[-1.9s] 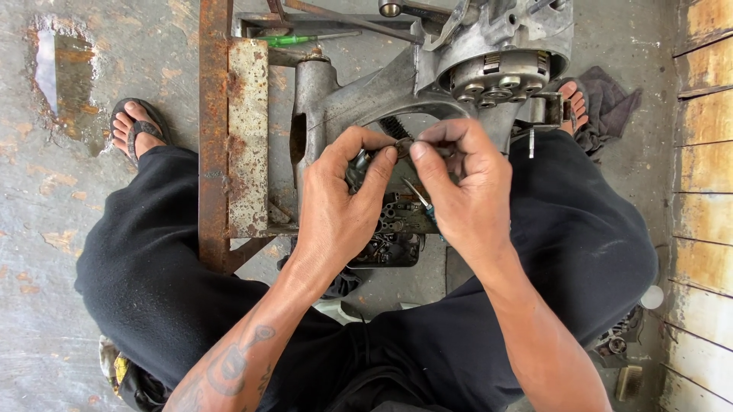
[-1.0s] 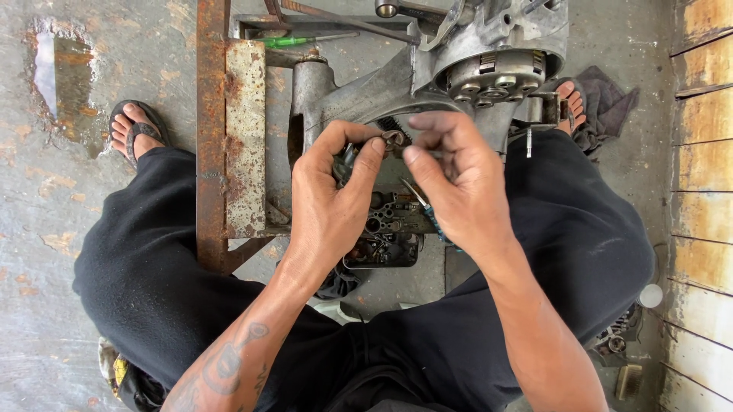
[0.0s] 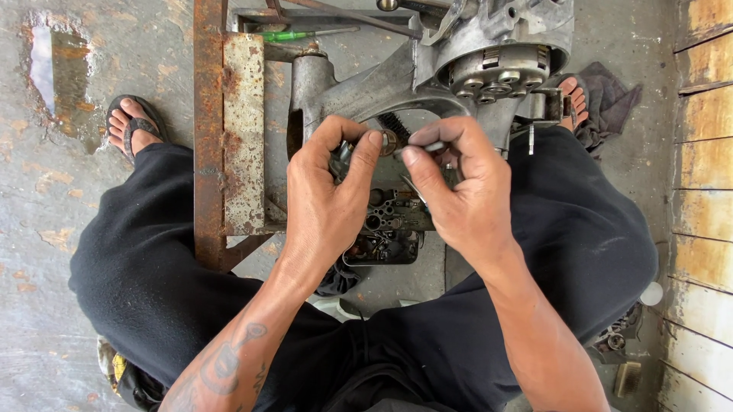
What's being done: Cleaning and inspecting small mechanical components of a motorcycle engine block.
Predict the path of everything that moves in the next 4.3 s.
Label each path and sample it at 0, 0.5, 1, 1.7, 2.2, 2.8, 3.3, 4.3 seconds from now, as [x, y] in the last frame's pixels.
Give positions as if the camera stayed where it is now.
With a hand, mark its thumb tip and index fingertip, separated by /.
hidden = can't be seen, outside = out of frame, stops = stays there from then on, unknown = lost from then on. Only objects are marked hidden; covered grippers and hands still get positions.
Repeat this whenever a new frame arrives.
silver cast metal pump housing: [342, 158] [350, 161] [353, 163] [352, 163] [345, 160] [309, 159] [294, 156] [362, 164]
small brown metal disc: [387, 142] [393, 147] [395, 151] [393, 145] [390, 142] [354, 127] [340, 125] [403, 150]
left hand: [368, 132]/[379, 149] [375, 133]/[386, 153] [380, 138]/[387, 156] [378, 136]/[391, 155] [373, 135]/[384, 149] [331, 120]/[356, 140] [324, 121]/[336, 134] [395, 151]/[384, 162]
right hand: [411, 152]/[415, 144] [415, 145]/[421, 137] [419, 141]/[419, 131] [402, 151]/[396, 140] [397, 151]/[393, 152] [374, 152]/[374, 150] [360, 177]/[366, 174] [408, 152]/[407, 157]

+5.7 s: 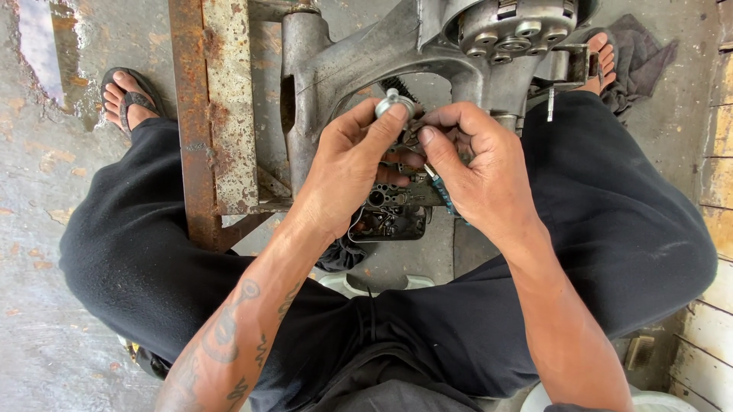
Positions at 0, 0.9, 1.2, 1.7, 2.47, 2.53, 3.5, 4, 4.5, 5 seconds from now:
silver cast metal pump housing: [394, 108] [401, 103] [405, 104] [411, 113] [409, 116] [410, 115] [406, 103] [410, 104] [403, 100] [406, 97]
small brown metal disc: [417, 130] [415, 130] [413, 133] [420, 125] hidden hidden [409, 123] [415, 119] [409, 109] [410, 115]
left hand: [400, 114]/[419, 118] [396, 112]/[412, 107] [401, 115]/[409, 111] [399, 111]/[414, 123] [399, 119]/[417, 120] [402, 119]/[418, 119] [389, 112]/[404, 104] [398, 123]/[411, 108] stops
right hand: [423, 140]/[423, 133] [424, 139]/[427, 119] [421, 142]/[424, 120] [428, 128]/[422, 116] [423, 124]/[423, 107] [423, 123]/[425, 107] [420, 127]/[422, 112] [424, 121]/[429, 100] [417, 129]/[415, 97] [416, 124]/[410, 99]

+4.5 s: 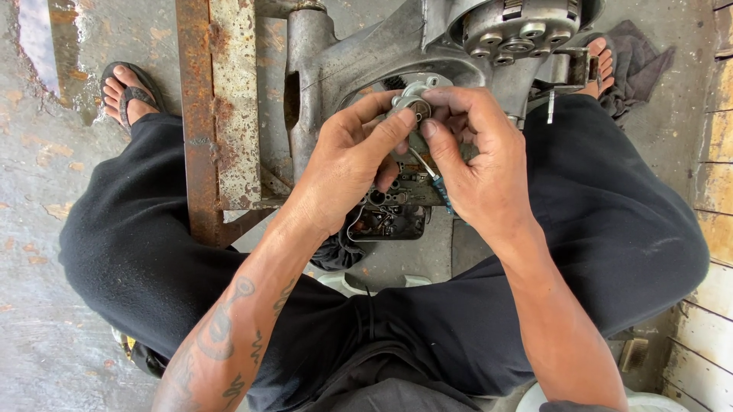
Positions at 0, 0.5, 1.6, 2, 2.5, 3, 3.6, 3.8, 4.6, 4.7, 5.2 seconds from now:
silver cast metal pump housing: [412, 101] [415, 98] [414, 111] [413, 113] [413, 108] [409, 106] [412, 121] [413, 117] [416, 109] [417, 109] [412, 105]
small brown metal disc: [418, 110] [420, 115] [416, 130] [431, 118] [420, 129] [429, 122] [420, 131] [421, 131] [424, 123] [425, 122] [420, 114]
left hand: [407, 116]/[419, 105] [401, 115]/[419, 110] [397, 116]/[412, 107] [396, 113]/[414, 106] [391, 108]/[410, 111] [388, 106]/[406, 101] [403, 118]/[419, 122] [402, 118]/[421, 119] [414, 123]/[425, 116] [410, 121]/[423, 115] [397, 110]/[414, 111]
right hand: [425, 130]/[425, 98] [425, 125]/[420, 99] [425, 136]/[430, 127] [440, 119]/[440, 110] [433, 138]/[427, 119] [441, 131]/[443, 108] [431, 122]/[417, 116] [429, 124]/[413, 116] [431, 111]/[432, 93] [432, 112]/[432, 95] [419, 134]/[421, 96]

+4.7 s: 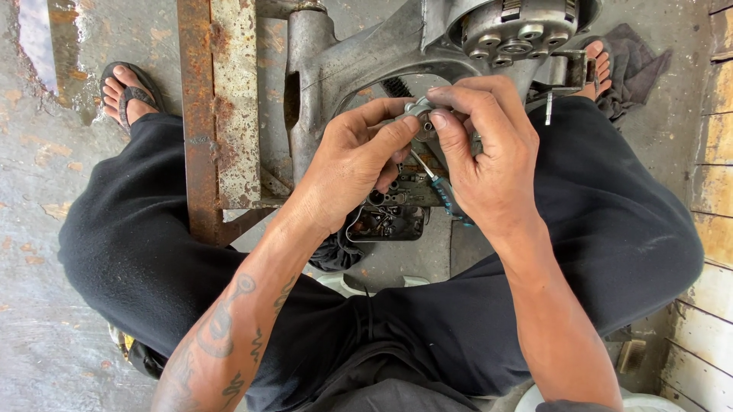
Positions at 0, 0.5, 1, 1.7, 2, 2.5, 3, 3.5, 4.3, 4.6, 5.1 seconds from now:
silver cast metal pump housing: [418, 110] [413, 106] [416, 106] [411, 103] [411, 96] [422, 98] [428, 92] [430, 96] [429, 99] stops
left hand: [411, 122]/[424, 115] [399, 111]/[415, 112] [400, 118]/[414, 104] [412, 131]/[417, 99] [402, 113]/[411, 96] [419, 146]/[422, 87] [401, 113]/[421, 88] [408, 121]/[421, 94] [414, 128]/[424, 98] [408, 122]/[424, 105] [412, 133]/[426, 109]
right hand: [433, 113]/[433, 96] [420, 134]/[422, 97] [427, 127]/[433, 117] [441, 118]/[433, 103] [435, 125]/[425, 88] [448, 123]/[440, 107] [441, 125]/[444, 113] [446, 126]/[450, 119] [442, 126]/[449, 121] [439, 130]/[450, 91] [438, 131]/[436, 98]

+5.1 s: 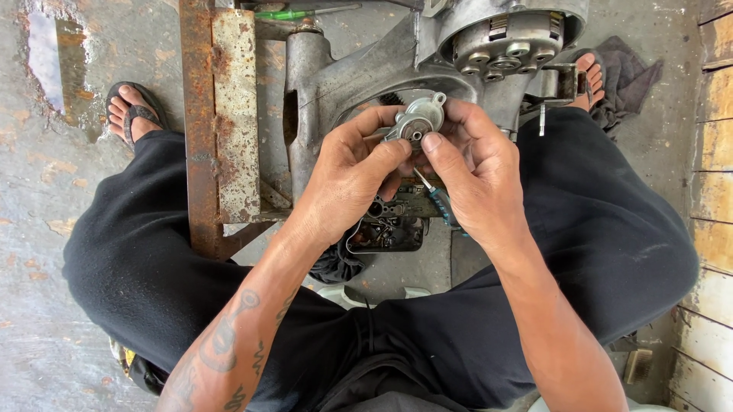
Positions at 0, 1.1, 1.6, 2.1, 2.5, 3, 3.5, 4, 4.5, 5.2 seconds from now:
left hand: [404, 146]/[416, 122] [396, 154]/[415, 122] [403, 142]/[412, 117] [410, 150]/[409, 130] [400, 152]/[403, 127] [403, 155]/[397, 133] [399, 147]/[399, 127] [407, 147]/[402, 132] [410, 145]/[400, 149] [403, 153]/[403, 139]
right hand: [428, 143]/[426, 112] [419, 151]/[418, 111] [439, 141]/[437, 88] [430, 145]/[433, 89] [422, 156]/[424, 97] [423, 158]/[422, 102] stops

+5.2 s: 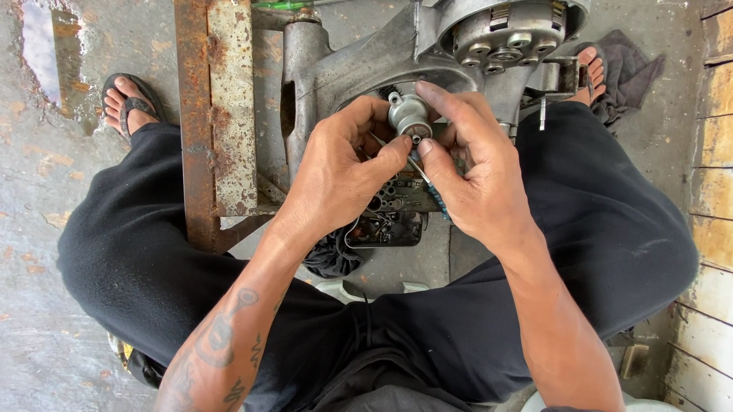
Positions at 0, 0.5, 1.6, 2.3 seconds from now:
left hand: [405, 146]/[405, 132] [404, 136]/[407, 126] [407, 141]/[397, 142] [414, 138]/[409, 115]
right hand: [424, 151]/[420, 90] [426, 152]/[421, 90] [426, 146]/[419, 106] [427, 137]/[426, 96]

